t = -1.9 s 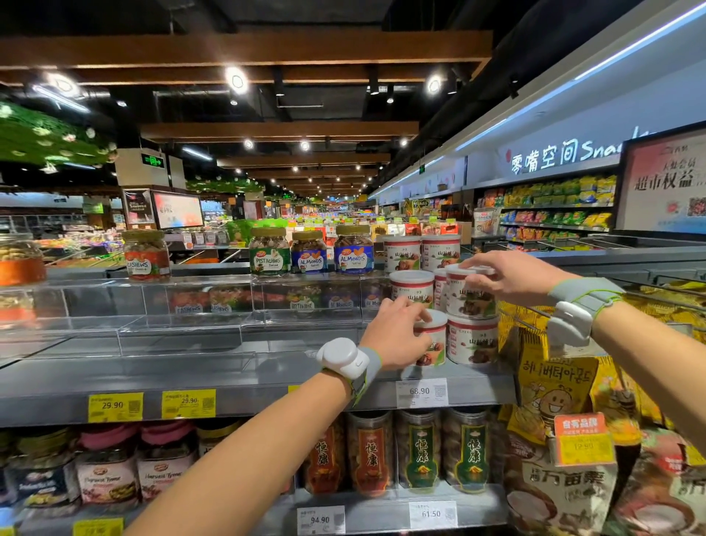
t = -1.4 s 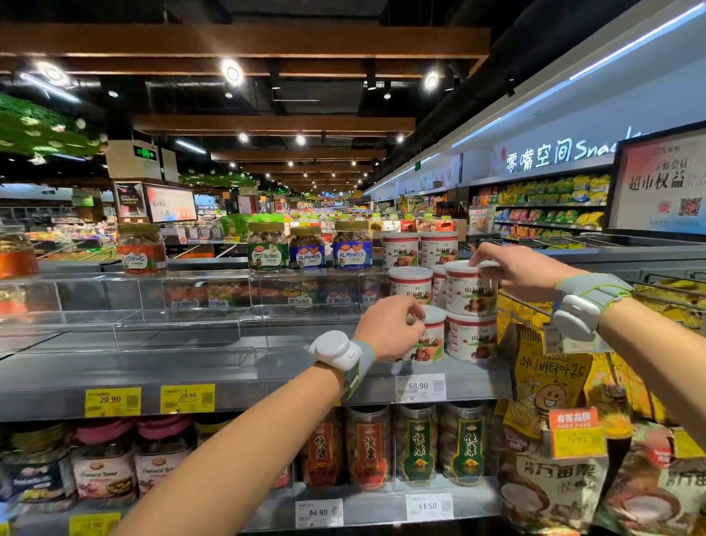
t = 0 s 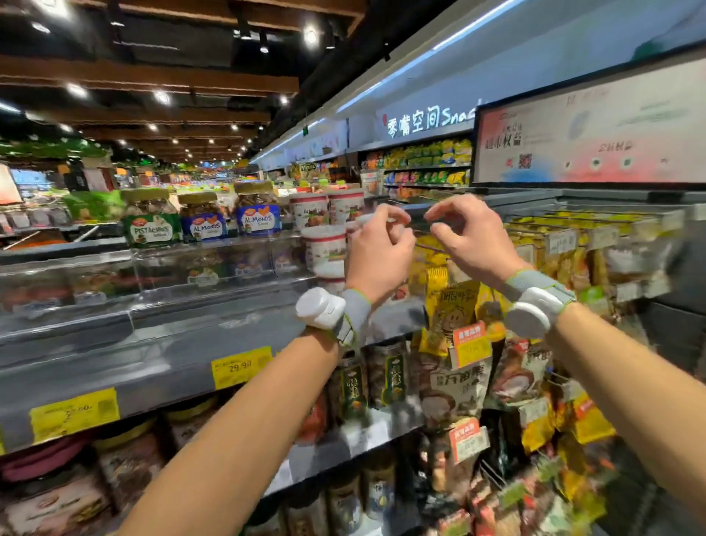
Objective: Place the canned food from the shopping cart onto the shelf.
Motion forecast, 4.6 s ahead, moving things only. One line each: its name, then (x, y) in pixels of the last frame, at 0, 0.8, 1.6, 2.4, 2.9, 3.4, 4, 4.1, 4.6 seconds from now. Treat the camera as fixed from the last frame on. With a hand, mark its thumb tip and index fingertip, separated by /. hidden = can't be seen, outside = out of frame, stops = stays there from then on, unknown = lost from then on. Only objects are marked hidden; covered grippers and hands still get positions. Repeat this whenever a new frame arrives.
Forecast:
left hand: (404, 231)/(407, 223) outside outside outside outside outside outside outside outside
right hand: (436, 228)/(426, 221) outside outside outside outside outside outside outside outside

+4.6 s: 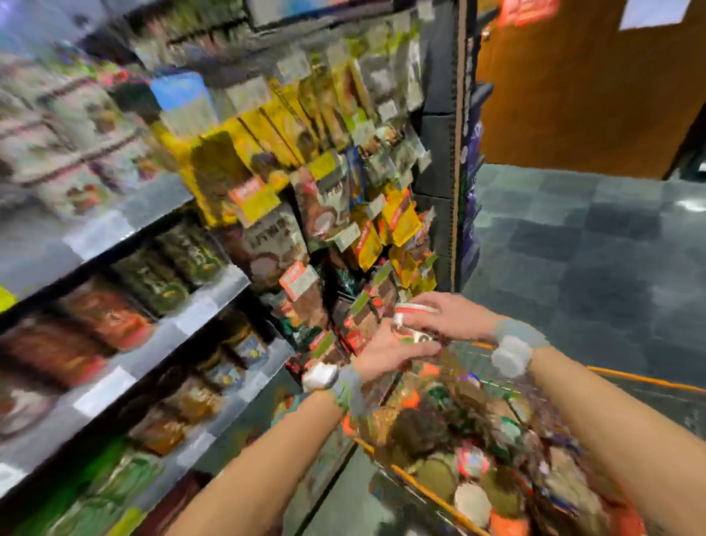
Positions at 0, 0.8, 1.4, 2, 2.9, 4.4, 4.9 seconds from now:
white can with red rim: (414, 324) (70, 184) outside (3, 138) (5, 136) (11, 138) (11, 138)
left hand: (430, 355)/(418, 336) (125, 211)/(71, 177) (17, 199)/outside (34, 170)/outside (31, 165)/outside (26, 147)/(1, 131) (367, 310)/(352, 290)
right hand: (399, 320)/(405, 309) (30, 184)/(51, 137) outside outside outside (96, 96)/(69, 89) (378, 304)/(369, 304)

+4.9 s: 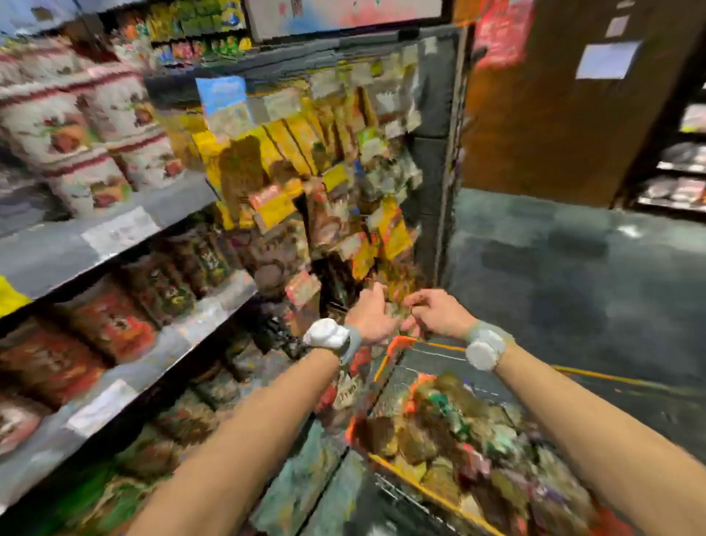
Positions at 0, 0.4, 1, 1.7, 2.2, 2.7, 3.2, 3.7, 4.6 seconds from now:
green-label pistachio jar: hidden (529, 440) (504, 434) (501, 432) (510, 352) (416, 368) (71, 432) outside outside
green-label pistachio jar: hidden hidden (447, 409) (450, 401) (466, 374) (372, 410) outside outside hidden
left hand: (402, 319)/(382, 299) (500, 404)/(480, 387) (445, 395)/(430, 391) (462, 384)/(437, 377) (483, 355)/(455, 352) (396, 384)/(368, 386) outside outside unknown
right hand: (410, 313)/(401, 313) (546, 402)/(548, 415) (506, 436)/(520, 424) (488, 440)/(519, 429) (502, 364)/(505, 354) (426, 379)/(413, 339) (35, 487)/(63, 360) outside outside

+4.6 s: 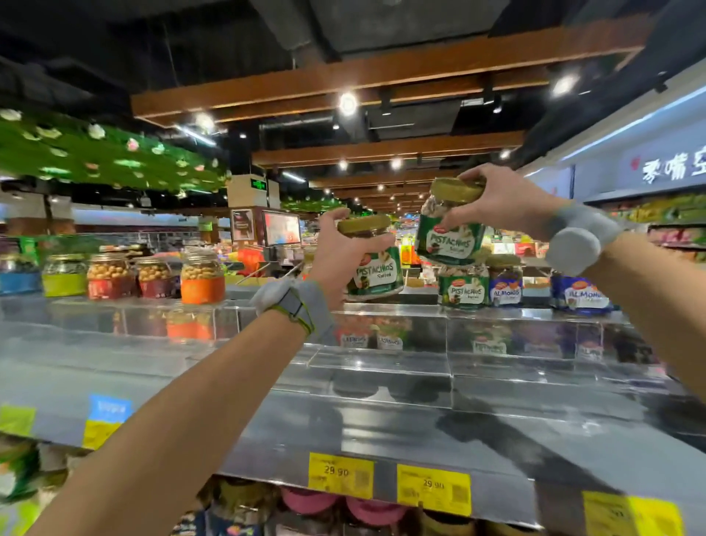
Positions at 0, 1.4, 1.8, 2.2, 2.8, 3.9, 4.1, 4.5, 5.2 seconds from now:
green-label pistachio jar: (452, 222) (408, 280) stops
green-label pistachio jar: (371, 257) (339, 261) (338, 268) (349, 263) (353, 263) (359, 281) stops
left hand: (393, 239)/(354, 213) (367, 245)/(334, 217) (372, 254)/(339, 221) (378, 261)/(342, 204) (315, 264)/(311, 237) (324, 287)/(303, 251) (322, 287)/(303, 251) (324, 287)/(303, 250) (388, 265)/(399, 246)
right hand: (436, 228)/(453, 185) (392, 281)/(408, 257) (375, 234)/(384, 218) (336, 245)/(336, 223) (337, 254)/(348, 229) (341, 263)/(355, 252) (342, 262)/(357, 251) (340, 261)/(357, 247) (432, 254)/(451, 256)

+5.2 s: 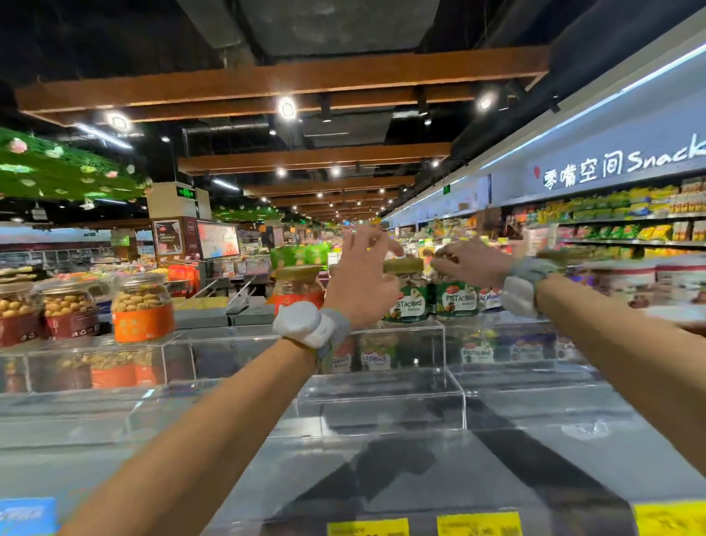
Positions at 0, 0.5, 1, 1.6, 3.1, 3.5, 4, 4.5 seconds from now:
left hand: (388, 277)/(399, 255) (471, 313)/(481, 293) (470, 351)/(474, 325) (424, 275)/(418, 250) (425, 269)/(412, 260) (417, 260)/(409, 245) (550, 231)/(530, 214) outside
right hand: (427, 261)/(440, 263) (484, 274)/(475, 260) (538, 308)/(530, 302) (446, 266)/(451, 249) (438, 271)/(436, 256) (441, 264)/(443, 245) (544, 254)/(539, 253) unknown

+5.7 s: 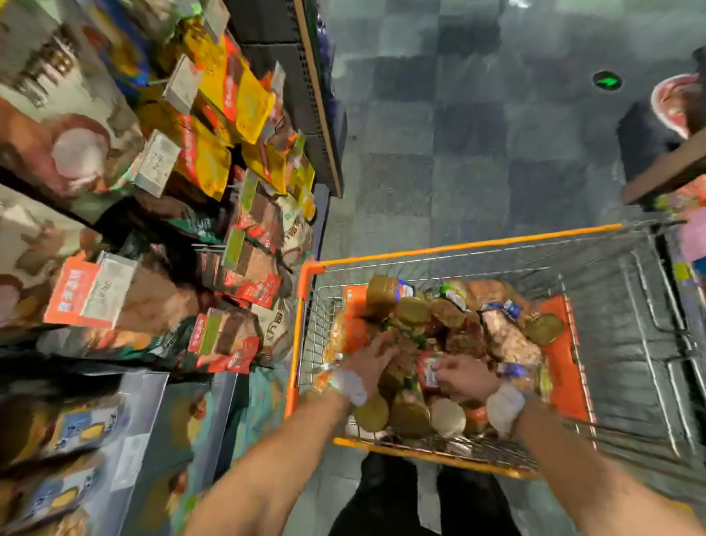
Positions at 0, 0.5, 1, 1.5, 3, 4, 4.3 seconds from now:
blue-label almond jar: (397, 365) (402, 360) (451, 344) (470, 355) (246, 393) hidden hidden
blue-label almond jar: (521, 377) (521, 377) (522, 376) (524, 375) (357, 330) hidden hidden
left hand: (374, 372)/(397, 344) (399, 382)/(398, 348) (449, 322)/(433, 336) (487, 354)/(468, 345) (281, 442)/(284, 324) unknown
right hand: (438, 375)/(433, 375) (423, 377)/(416, 344) (452, 359)/(450, 344) (533, 393)/(537, 361) (322, 269)/(277, 239) unknown

